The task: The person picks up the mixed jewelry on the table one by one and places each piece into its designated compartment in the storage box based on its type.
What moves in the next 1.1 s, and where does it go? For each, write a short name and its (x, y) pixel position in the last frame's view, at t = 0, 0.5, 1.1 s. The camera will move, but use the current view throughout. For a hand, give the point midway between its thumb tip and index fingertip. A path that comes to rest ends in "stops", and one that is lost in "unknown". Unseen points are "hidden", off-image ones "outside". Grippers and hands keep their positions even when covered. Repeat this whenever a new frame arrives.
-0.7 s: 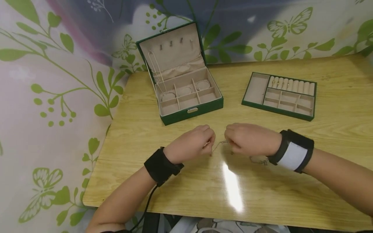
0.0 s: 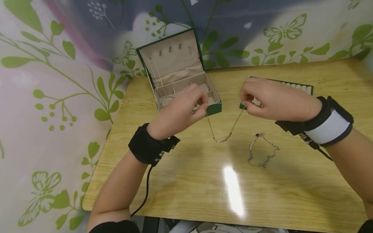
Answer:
thin silver necklace with curved pendant: (223, 139) (227, 117) (227, 106)
left hand: (202, 107) (202, 78) (195, 65)
right hand: (243, 104) (248, 72) (243, 47)

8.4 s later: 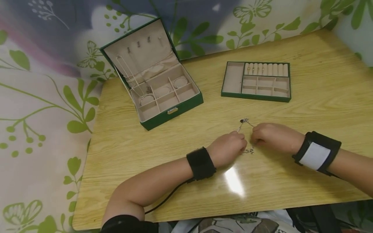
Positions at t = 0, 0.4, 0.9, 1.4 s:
silver charm chain with dark pendant: (247, 136) (247, 136) (239, 131) (220, 128)
left hand: (238, 149) (235, 149) (223, 137) (202, 117)
right hand: (252, 143) (250, 143) (247, 136) (236, 118)

